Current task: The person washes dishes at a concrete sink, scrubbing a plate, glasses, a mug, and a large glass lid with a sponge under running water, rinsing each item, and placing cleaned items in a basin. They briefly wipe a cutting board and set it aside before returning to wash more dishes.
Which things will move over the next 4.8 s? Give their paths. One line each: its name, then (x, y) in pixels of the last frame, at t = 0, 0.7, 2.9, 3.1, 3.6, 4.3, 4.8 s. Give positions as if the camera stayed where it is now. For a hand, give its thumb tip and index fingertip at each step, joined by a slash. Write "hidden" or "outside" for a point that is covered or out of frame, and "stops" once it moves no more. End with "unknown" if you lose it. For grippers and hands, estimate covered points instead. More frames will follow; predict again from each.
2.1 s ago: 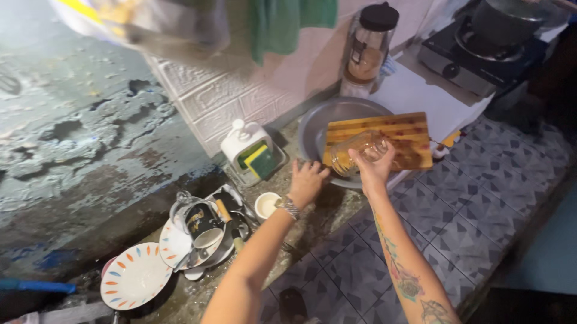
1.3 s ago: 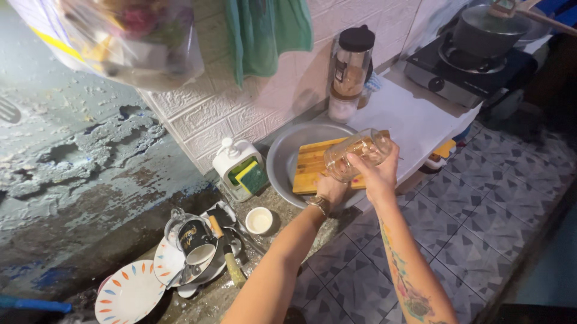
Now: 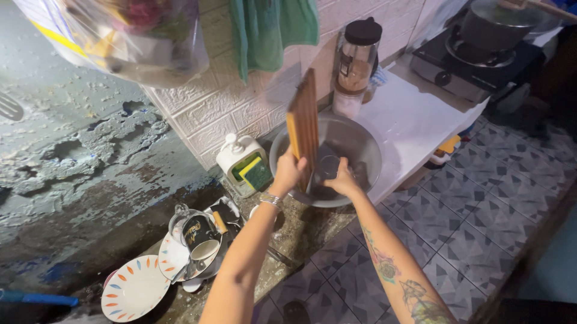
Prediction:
wooden cutting board: (304, 129) (331, 88) outside outside (288, 31) hidden hidden
clear glass jar: (328, 168) (330, 183) (330, 183) (330, 183) (339, 175) (348, 187) (348, 187)
gray plastic basin: (326, 160) (326, 160) (326, 160) (326, 160) (339, 153) (341, 163) (355, 165)
small white cup: (257, 215) (257, 215) (257, 215) (257, 215) (257, 215) (261, 224) (169, 276)
left hand: (304, 159)/(298, 140) (284, 97)/(275, 79) outside (281, 45)/(287, 12) (329, 208)/(322, 194) (279, 228)/(256, 202) (203, 264)/(174, 253)
right hand: (323, 180)/(342, 157) (354, 147)/(357, 114) (272, 117)/(273, 75) (307, 128)/(305, 100) (338, 178)/(342, 147) (313, 217)/(313, 208) (215, 253)/(215, 240)

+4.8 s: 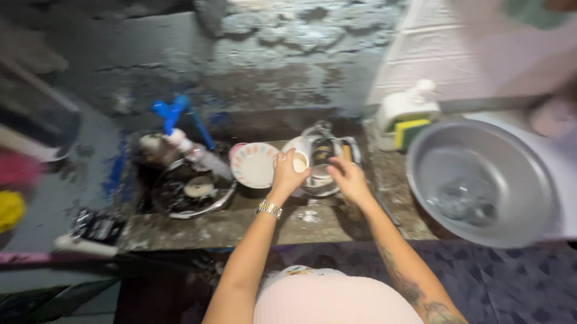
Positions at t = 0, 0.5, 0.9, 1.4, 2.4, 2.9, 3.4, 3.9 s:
clear glass jar: (464, 200) (464, 200) (464, 200) (464, 200) (464, 200) (464, 200) (464, 200) (480, 195)
small white cup: (298, 161) (216, 169) (208, 159) (211, 169) (267, 154) (435, 156) (441, 162) (446, 167)
clear glass mug: (319, 140) (319, 140) (319, 140) (319, 140) (319, 140) (328, 129) (317, 134) (304, 136)
left hand: (309, 170)/(293, 148) (210, 159)/(223, 159) (224, 171)/(226, 170) (208, 166)/(212, 160) (264, 149)/(270, 149) (340, 131)/(334, 129) (327, 120)/(316, 127) (300, 129)/(302, 131)
right hand: (329, 169)/(331, 159) (231, 163)/(225, 164) (219, 150)/(209, 155) (219, 154)/(213, 159) (263, 149)/(265, 138) (441, 153)/(448, 147) (434, 150)/(448, 141) (467, 179)/(512, 181)

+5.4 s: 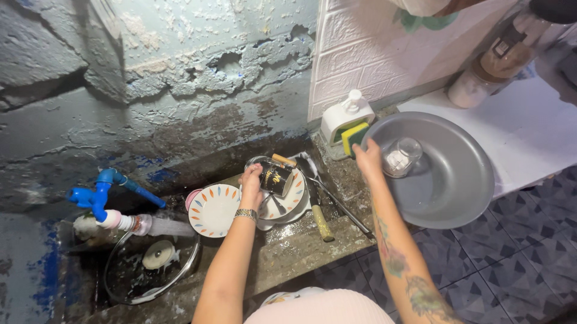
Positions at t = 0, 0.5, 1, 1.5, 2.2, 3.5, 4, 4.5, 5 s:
clear glass mug: (259, 171) (241, 180) (201, 200) (181, 227) (187, 222) (178, 217) (200, 209) (209, 218) (203, 216)
black mug with gold lettering: (275, 179) (262, 187) (257, 183) stops
left hand: (260, 167)/(260, 166) (244, 182)/(247, 183) (181, 210)/(181, 206) (159, 236)/(171, 232) (168, 224)/(185, 227) (155, 219)/(162, 213) (199, 220)/(204, 215) (219, 212)/(222, 215) (170, 228)/(156, 226)
right hand: (354, 144)/(365, 135) (289, 169)/(279, 166) (226, 202)/(230, 191) (201, 216)/(191, 209) (185, 234)/(193, 210) (165, 197)/(177, 214) (211, 184)/(205, 201) (203, 196)/(199, 217) (205, 193)/(197, 214)

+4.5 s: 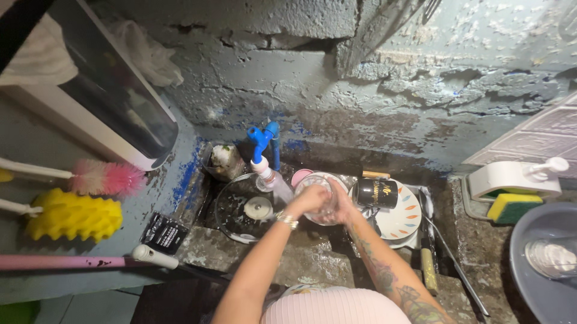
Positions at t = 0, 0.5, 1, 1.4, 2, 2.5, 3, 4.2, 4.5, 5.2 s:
clear glass mug: (318, 197) (314, 193) (311, 197) (306, 187) (310, 187) (368, 197) outside outside stops
white bowl with orange and blue dashes: (325, 198) (325, 198) (325, 198) (325, 198) (325, 198) (325, 198) (325, 198) (326, 196) (328, 198) (348, 203)
left hand: (326, 197)/(325, 201) (292, 188)/(281, 180) (296, 174)/(298, 171) (294, 177)/(300, 176) (289, 183)/(289, 173) (363, 193)/(373, 193) (439, 217)/(437, 209) (350, 205)/(349, 193) (320, 217)/(319, 217) (331, 228)/(332, 226)
right hand: (330, 177)/(312, 191) (329, 175)/(310, 188) (324, 181)/(303, 199) (326, 172)/(306, 178) (335, 177)/(305, 177) (368, 198)/(392, 184) (573, 246)/outside (443, 220)/(450, 207) (353, 227)/(351, 220) (365, 212)/(368, 202)

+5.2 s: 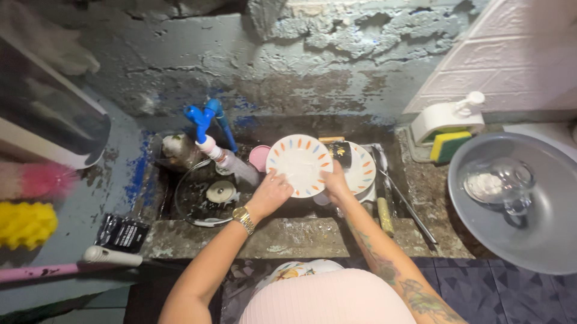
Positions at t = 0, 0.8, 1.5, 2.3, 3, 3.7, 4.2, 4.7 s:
white bowl with orange and blue dashes: (299, 166) (363, 147) (351, 138) (239, 169) (276, 159) (240, 181) (255, 160) (315, 156)
left hand: (286, 193)/(287, 191) (345, 159)/(341, 161) (340, 134)/(341, 113) (248, 182)/(244, 177) (276, 172)/(279, 169) (213, 182)/(228, 173) (225, 153)/(235, 150) (288, 136)/(308, 144)
right hand: (320, 172)/(322, 162) (369, 164)/(366, 154) (358, 159)/(353, 148) (262, 174)/(262, 161) (302, 143)/(292, 150) (259, 167)/(259, 165) (284, 161)/(283, 153) (341, 151)/(324, 148)

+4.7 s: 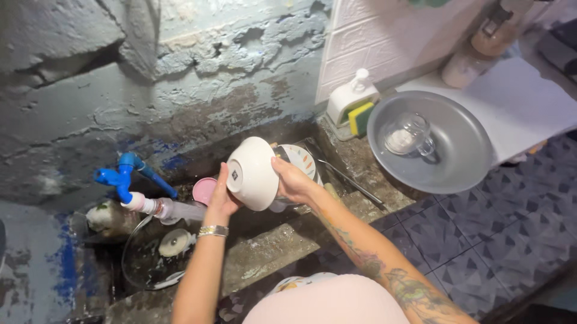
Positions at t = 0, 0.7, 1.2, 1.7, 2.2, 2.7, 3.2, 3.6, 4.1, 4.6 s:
clear glass mug: (414, 131) (414, 131) (414, 131) (414, 131) (414, 131) (414, 131) (414, 131) (418, 137) (414, 143) (440, 144)
white bowl with orange and blue dashes: (252, 173) (234, 210) (200, 232) (186, 233) (222, 203) (335, 129) (461, 111) (431, 116) (422, 120) (425, 122)
left hand: (221, 164)/(245, 163) (205, 212)/(216, 204) (179, 251)/(183, 230) (166, 253)/(164, 225) (203, 216)/(202, 205) (298, 147)/(295, 132) (394, 147)/(393, 135) (403, 153)/(396, 132) (403, 155)/(397, 135) (300, 165)/(301, 159)
right hand: (274, 159)/(259, 162) (257, 195)/(247, 185) (227, 187)/(213, 192) (207, 198)/(200, 201) (240, 192)/(232, 175) (368, 139)/(362, 119) (472, 139)/(487, 112) (444, 137)/(452, 113) (423, 138)/(433, 117) (325, 162)/(322, 153)

